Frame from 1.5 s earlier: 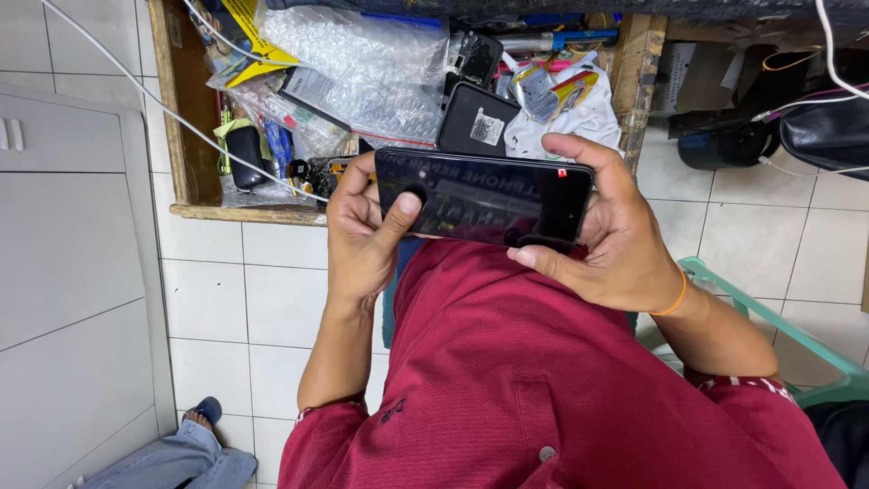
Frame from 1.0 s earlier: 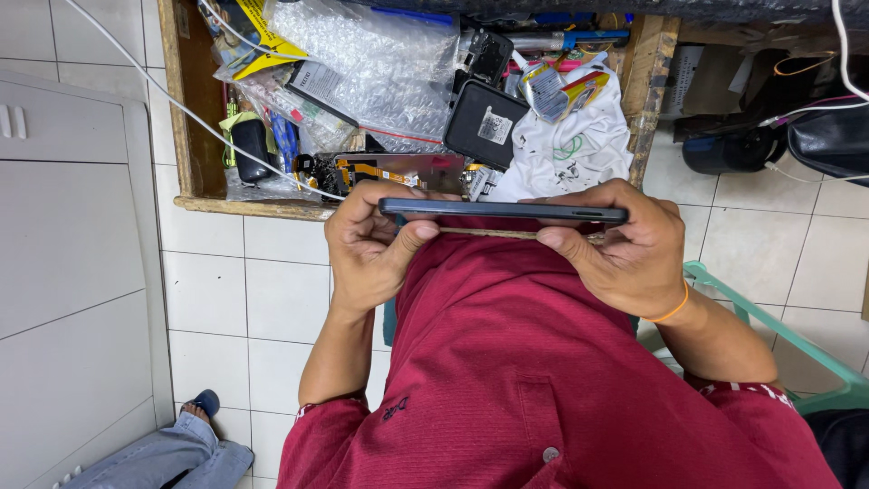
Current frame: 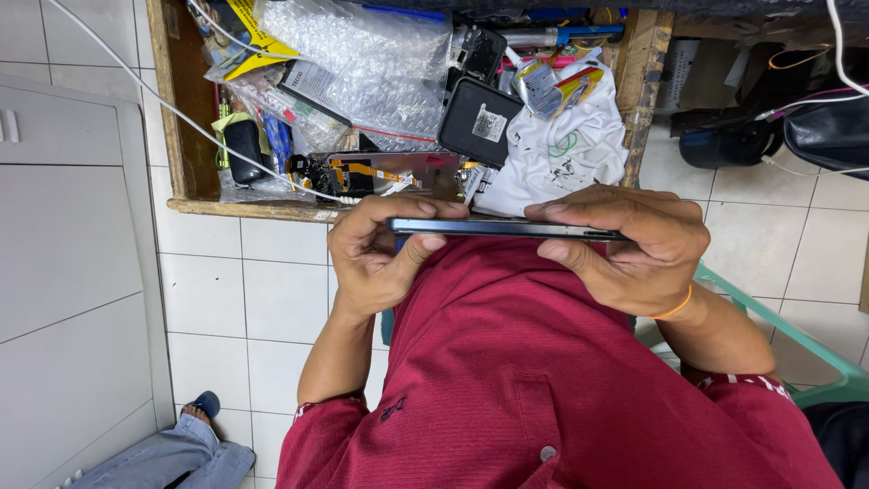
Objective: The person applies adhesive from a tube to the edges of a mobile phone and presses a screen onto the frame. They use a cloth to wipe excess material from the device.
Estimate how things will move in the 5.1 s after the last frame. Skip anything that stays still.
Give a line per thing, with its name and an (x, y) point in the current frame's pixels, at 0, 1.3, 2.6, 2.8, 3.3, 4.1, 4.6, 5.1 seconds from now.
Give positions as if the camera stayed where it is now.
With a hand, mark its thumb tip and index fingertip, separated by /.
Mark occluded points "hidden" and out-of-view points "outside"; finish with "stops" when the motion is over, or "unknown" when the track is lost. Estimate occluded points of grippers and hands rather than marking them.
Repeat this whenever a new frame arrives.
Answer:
black Infinix smartphone: (508, 228) (504, 214) (451, 215) (451, 213) (458, 224) (479, 218) (482, 231) (449, 189)
left hand: (437, 238)/(425, 215) (428, 208)/(443, 148) (489, 264)/(459, 150) (491, 262)/(458, 147) (498, 282)/(455, 148) (492, 284)/(450, 149) (487, 291)/(467, 168) (484, 247)/(433, 130)
right hand: (542, 244)/(557, 211) (553, 176)/(519, 174) (498, 352)/(453, 206) (494, 351)/(452, 204) (496, 352)/(468, 232) (499, 289)/(484, 171) (496, 292)/(479, 180) (494, 273)/(471, 183)

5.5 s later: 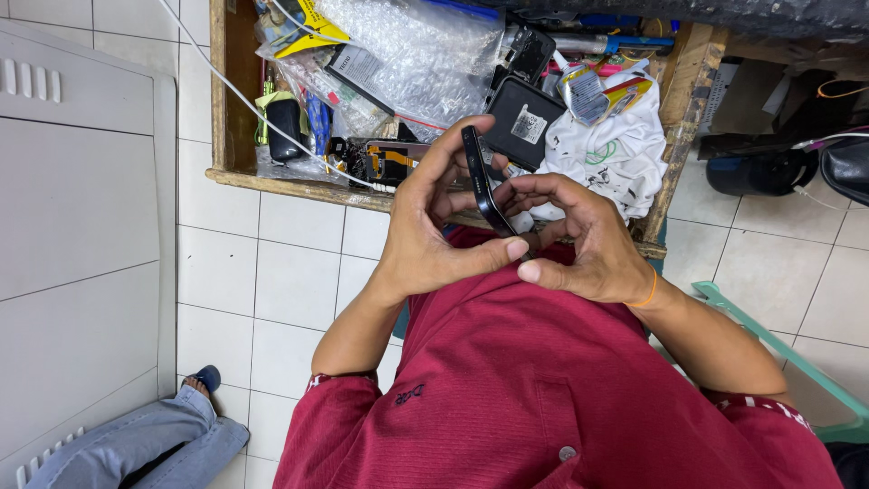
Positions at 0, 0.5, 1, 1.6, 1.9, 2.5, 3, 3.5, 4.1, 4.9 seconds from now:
black Infinix smartphone: (489, 186) (506, 213) (503, 219) (496, 227) (492, 216) (512, 225) (522, 228) (522, 235) (518, 236) (545, 252)
left hand: (520, 244)/(484, 125) (518, 279)/(505, 136) (509, 282)/(503, 148) (503, 286)/(501, 151) (495, 274)/(475, 155) (483, 262)/(486, 180) (480, 226)/(507, 185) (474, 226)/(497, 204) (455, 226)/(452, 206) (487, 261)/(493, 238)
right hand: (525, 270)/(511, 183) (521, 282)/(506, 192) (521, 288)/(509, 191) (519, 294)/(507, 196) (515, 282)/(513, 187) (533, 260)/(555, 195) (543, 266)/(572, 196) (537, 275)/(565, 204) (595, 264)/(594, 244) (570, 265)/(584, 237)

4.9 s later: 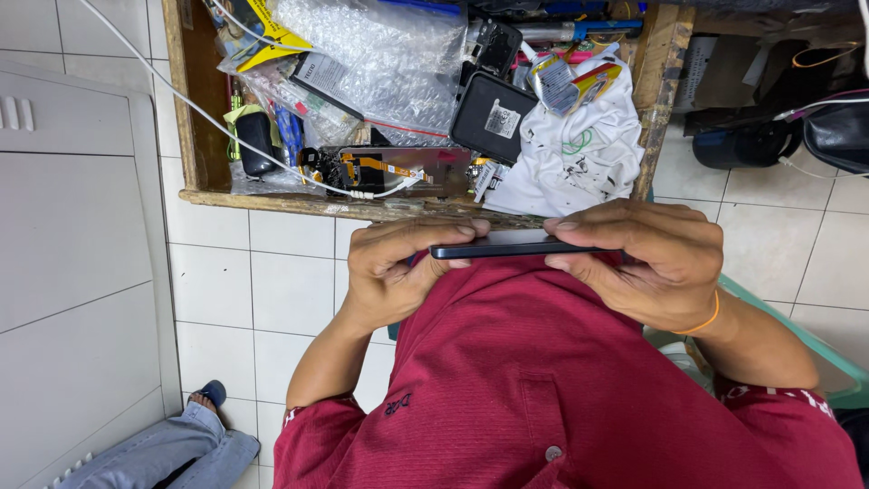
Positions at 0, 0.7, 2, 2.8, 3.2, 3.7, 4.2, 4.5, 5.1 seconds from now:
black Infinix smartphone: (523, 244) (516, 246) (450, 186) (467, 210) (525, 119) outside outside outside outside
left hand: (463, 258)/(468, 233) (499, 263)/(499, 231) (481, 199)/(413, 97) (481, 284)/(413, 167) (485, 219)/(444, 18) outside (530, 11)/outside (528, 21)/outside (532, 18)/outside
right hand: (550, 256)/(562, 226) (518, 253)/(537, 227) (488, 273)/(490, 159) (494, 276)/(529, 144) (542, 181)/(614, 48) outside outside outside (561, 7)/outside

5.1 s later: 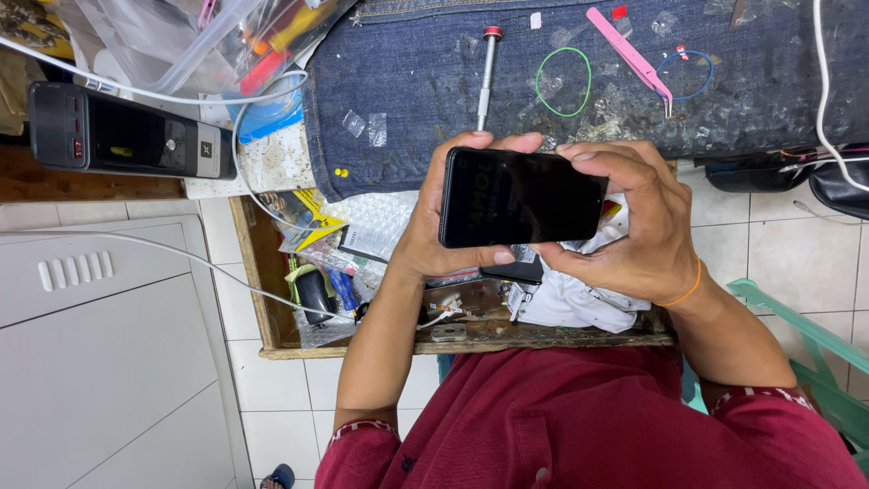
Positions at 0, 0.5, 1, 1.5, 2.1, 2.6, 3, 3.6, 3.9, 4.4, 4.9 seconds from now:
black Infinix smartphone: (523, 198) (526, 199) (525, 198) (529, 200) (687, 209) (673, 222) (664, 221) (601, 203) (546, 212) (500, 246) (480, 253)
left hand: (513, 261)/(486, 145) (515, 263)/(491, 145) (517, 263)/(493, 145) (515, 254)/(490, 132) (642, 263)/(662, 110) (620, 262)/(640, 120) (617, 264)/(642, 118) (570, 256)/(565, 119) (528, 278)/(499, 149) (520, 310)/(481, 210) (499, 321)/(451, 222)
right hand: (536, 235)/(580, 162) (539, 234)/(583, 162) (539, 235)/(579, 165) (553, 238)/(592, 166) (694, 268)/(804, 202) (687, 288)/(799, 227) (682, 286)/(778, 223) (608, 254)/(677, 186) (560, 256)/(606, 180) (521, 273)/(526, 176) (544, 232)/(535, 171)

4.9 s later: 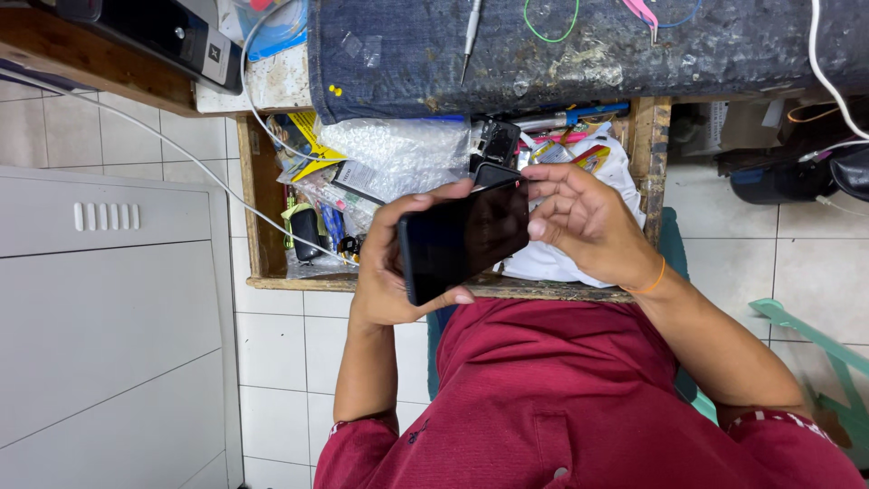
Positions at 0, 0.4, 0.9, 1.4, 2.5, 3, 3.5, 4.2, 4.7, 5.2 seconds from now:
black Infinix smartphone: (463, 240) (459, 238) (457, 239) (469, 249) (489, 282) (486, 284) (541, 295) (587, 298) (515, 311) (463, 313)
yellow adhesive tube: (581, 158) (581, 158) (581, 158) (581, 158) (581, 158) (542, 174) (567, 204) (609, 257) (609, 257) (566, 245)
stained white cloth: (570, 244) (570, 244) (570, 244) (570, 244) (570, 244) (585, 229) (580, 196) (599, 191) (577, 211) (577, 211)
left hand: (472, 302)/(432, 200) (461, 306)/(417, 198) (461, 304)/(411, 200) (476, 306)/(433, 212) (466, 307)/(467, 251) (469, 311)/(467, 255) (515, 311)/(528, 258) (564, 310)/(585, 257) (483, 329)/(495, 271) (441, 330)/(439, 276)
right hand: (530, 231)/(526, 173) (539, 220)/(533, 165) (540, 231)/(534, 163) (502, 276)/(506, 184) (575, 242)/(593, 179) (525, 169)/(530, 131) (580, 218)/(586, 203) (627, 148)/(622, 141) (626, 268)/(630, 217) (568, 259)/(582, 246)

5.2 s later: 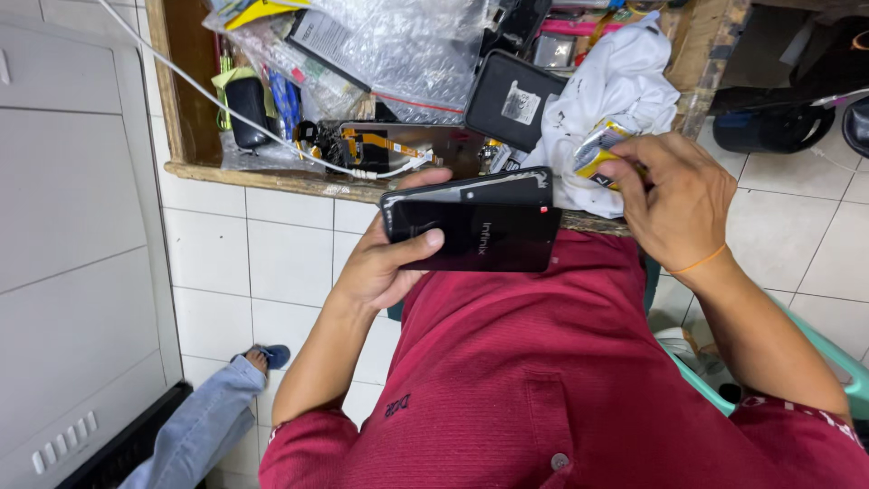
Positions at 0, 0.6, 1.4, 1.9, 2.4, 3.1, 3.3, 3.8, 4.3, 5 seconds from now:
black Infinix smartphone: (471, 223) (490, 221) (505, 224) (499, 226) (499, 230) (499, 234) (500, 232) (506, 233) (536, 238) (538, 233)
yellow adhesive tube: (600, 153) (750, 130) (572, 163) (503, 189) (491, 194) (488, 202) (498, 196) (701, 69) hidden hidden
stained white cloth: (611, 106) (611, 106) (611, 106) (611, 106) (611, 106) (611, 106) (611, 106) (611, 106) (568, 159) (570, 142)
left hand: (443, 242)/(444, 173) (464, 230)/(470, 169) (483, 233)/(491, 167) (483, 234)/(485, 171) (482, 238)/(486, 174) (483, 237)/(488, 176) (484, 240)/(488, 178) (485, 248)/(499, 184) (517, 257)/(537, 190) (514, 253)/(535, 188)
right hand: (601, 171)/(621, 158) (752, 133)/(724, 117) (553, 178)/(556, 150) (504, 195)/(501, 172) (486, 198)/(483, 175) (503, 206)/(487, 187) (497, 193)/(492, 176) (648, 95)/(694, 59) (551, 128)/(546, 126) (588, 127)/(562, 123)

